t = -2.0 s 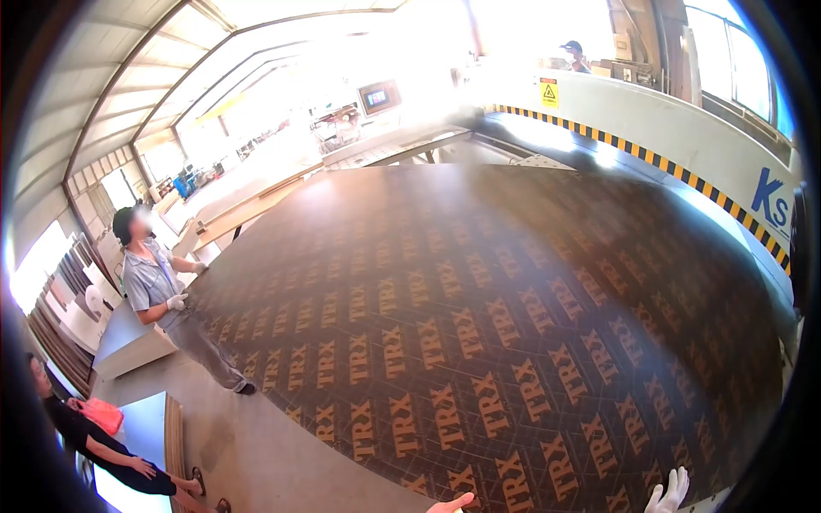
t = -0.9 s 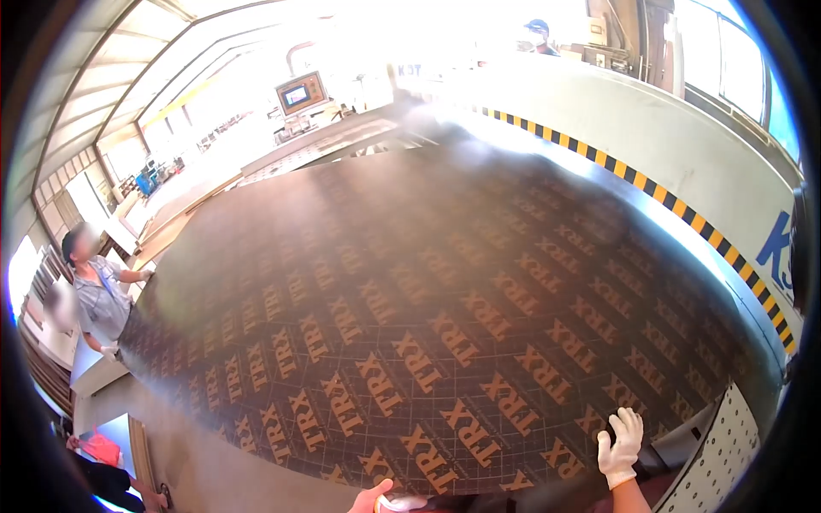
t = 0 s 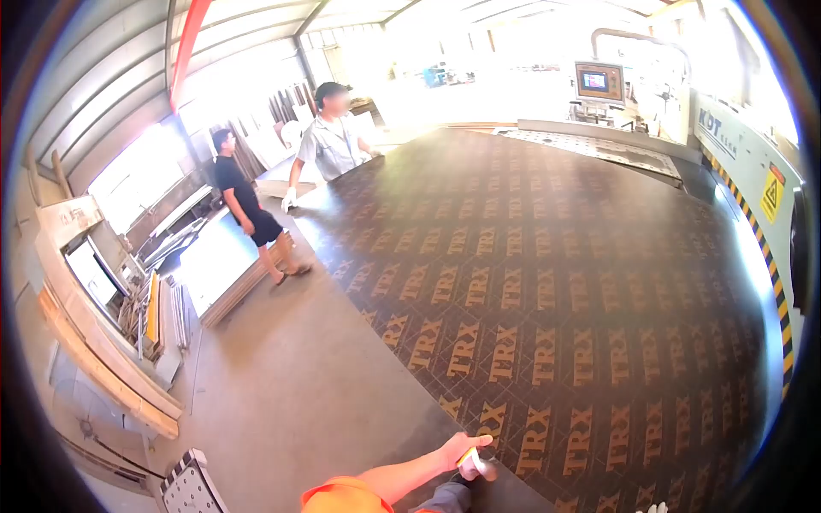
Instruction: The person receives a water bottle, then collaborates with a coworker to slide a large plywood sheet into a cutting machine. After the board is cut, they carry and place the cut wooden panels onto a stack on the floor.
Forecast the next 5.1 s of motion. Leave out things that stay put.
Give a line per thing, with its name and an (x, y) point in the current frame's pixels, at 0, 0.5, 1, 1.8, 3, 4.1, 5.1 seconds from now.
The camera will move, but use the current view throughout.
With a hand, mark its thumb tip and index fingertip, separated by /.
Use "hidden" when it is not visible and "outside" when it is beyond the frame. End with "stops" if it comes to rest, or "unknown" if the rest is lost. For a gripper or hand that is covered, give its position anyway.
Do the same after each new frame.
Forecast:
large dark plywood sheet with TRX print: (520, 263) (526, 307) (549, 328) outside outside outside (703, 301)
left hand: (490, 437)/(481, 449) (497, 426)/(494, 436) (502, 444)/(486, 442) outside/(532, 511) outside outside (663, 480)/(671, 450)
right hand: outside/(656, 507) (653, 474)/(669, 464) (651, 448)/(665, 436) outside outside outside unknown

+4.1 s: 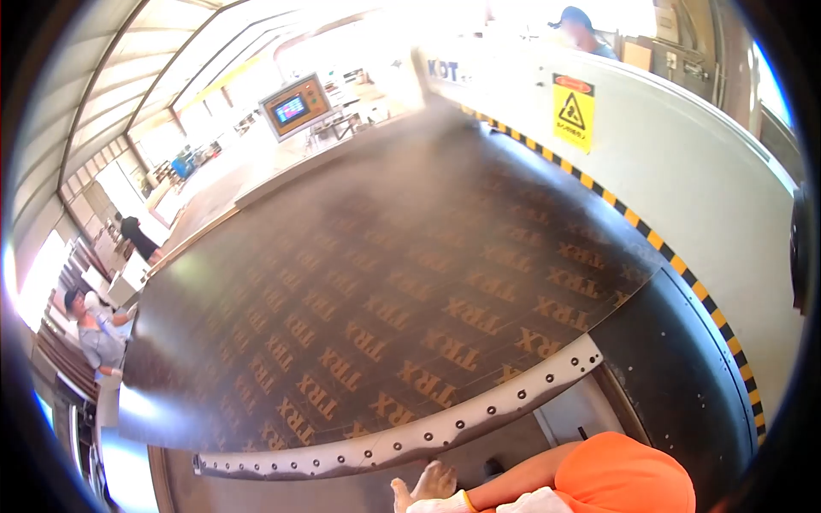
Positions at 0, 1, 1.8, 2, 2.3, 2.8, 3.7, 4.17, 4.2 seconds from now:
large dark plywood sheet with TRX print: (359, 295) (298, 262) (281, 241) stops
long thin white rod: hidden (606, 47) (370, 130) (352, 149) (340, 152) (334, 149) (336, 152) (350, 149) (351, 149)
left hand: (444, 483)/(455, 471) (461, 410)/(435, 381) (455, 398)/(426, 363) stops
right hand: outside (697, 105)/(695, 73) (463, 193)/(456, 180) (419, 198)/(413, 187) (396, 194)/(390, 185) (385, 186)/(380, 179) (386, 192)/(382, 185) (404, 195)/(400, 186) (405, 195)/(400, 186)

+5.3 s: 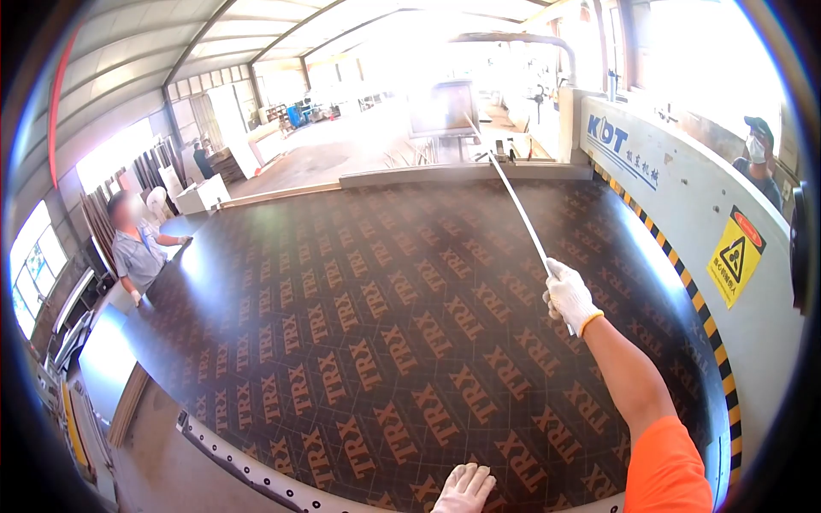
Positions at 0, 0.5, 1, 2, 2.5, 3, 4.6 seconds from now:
long thin white rod: (521, 210) (672, 204) (780, 207) (796, 235) (796, 235) (796, 235) hidden
right hand: (552, 280)/(546, 263) (672, 238)/(669, 245) unknown

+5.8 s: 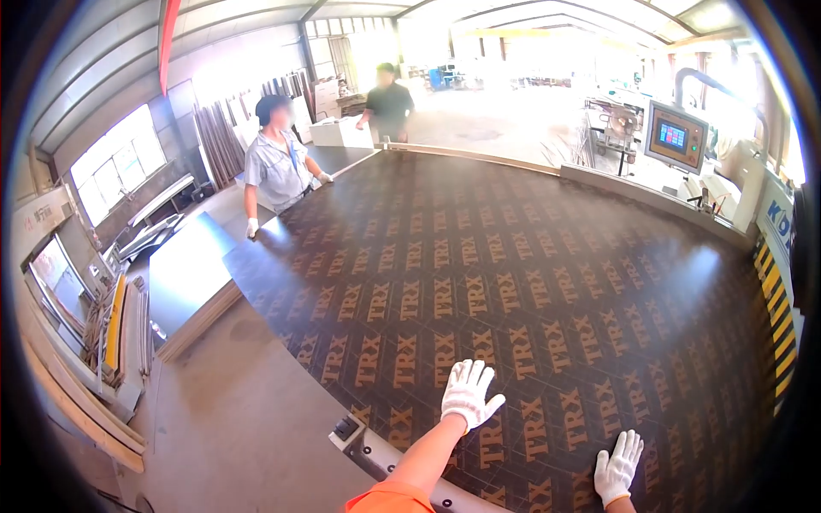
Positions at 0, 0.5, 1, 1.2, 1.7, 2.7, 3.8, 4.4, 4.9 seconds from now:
large dark plywood sheet with TRX print: (494, 269) (494, 269) (494, 269) (494, 269) (494, 269) (494, 269) (517, 292) (643, 349) (645, 353)
right hand: (605, 455)/(627, 435) (581, 465)/(607, 444) (580, 466)/(607, 445) (580, 466)/(607, 446) (580, 466)/(606, 445) (613, 469)/(635, 450) (673, 459)/(689, 445) (680, 455)/(696, 442) (675, 474)/(695, 459)

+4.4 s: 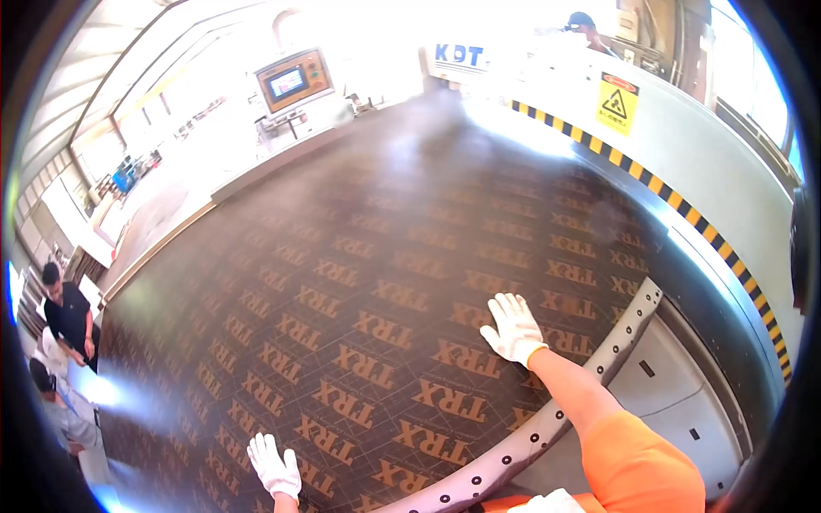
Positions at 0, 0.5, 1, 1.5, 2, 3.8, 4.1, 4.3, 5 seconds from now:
large dark plywood sheet with TRX print: (333, 301) (339, 303) (315, 312) (252, 358) (212, 367) hidden hidden (317, 321) (247, 325)
left hand: (290, 454)/(267, 438) (294, 463)/(269, 446) (305, 480)/(276, 464) (308, 483)/(281, 470) outside/(306, 498) unknown
right hand: (487, 327)/(495, 299) (504, 341)/(513, 311) (529, 371)/(538, 339) (554, 395)/(563, 367) (544, 424)/(535, 425) unknown

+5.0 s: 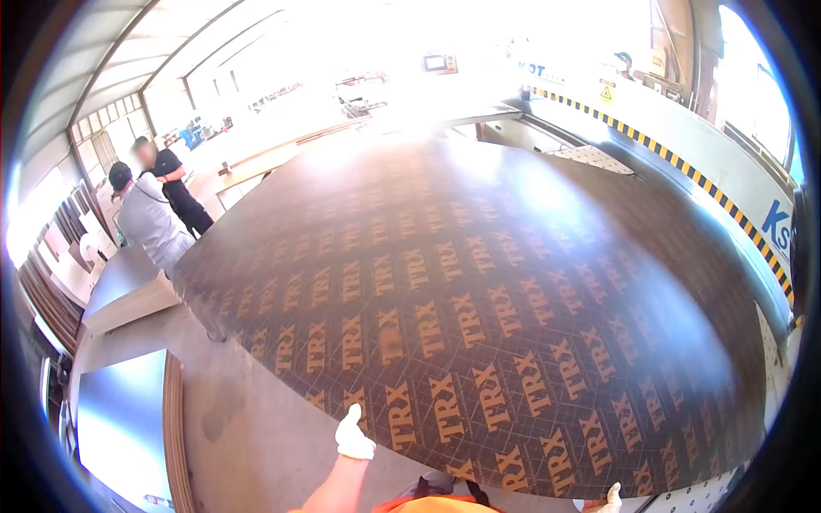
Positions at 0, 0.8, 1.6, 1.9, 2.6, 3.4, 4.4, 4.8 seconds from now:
large dark plywood sheet with TRX print: (455, 269) (395, 252) (371, 213) (365, 203) (381, 217) (342, 420) hidden hidden
left hand: (356, 402)/(367, 399) (360, 408)/(363, 422) (267, 300)/(276, 311) (282, 277)/(275, 288) (289, 266)/(278, 253) (251, 357)/(253, 336) unknown
right hand: (619, 483)/(606, 477) outside (527, 499)/(534, 502) (509, 506)/(516, 512) outside outside unknown

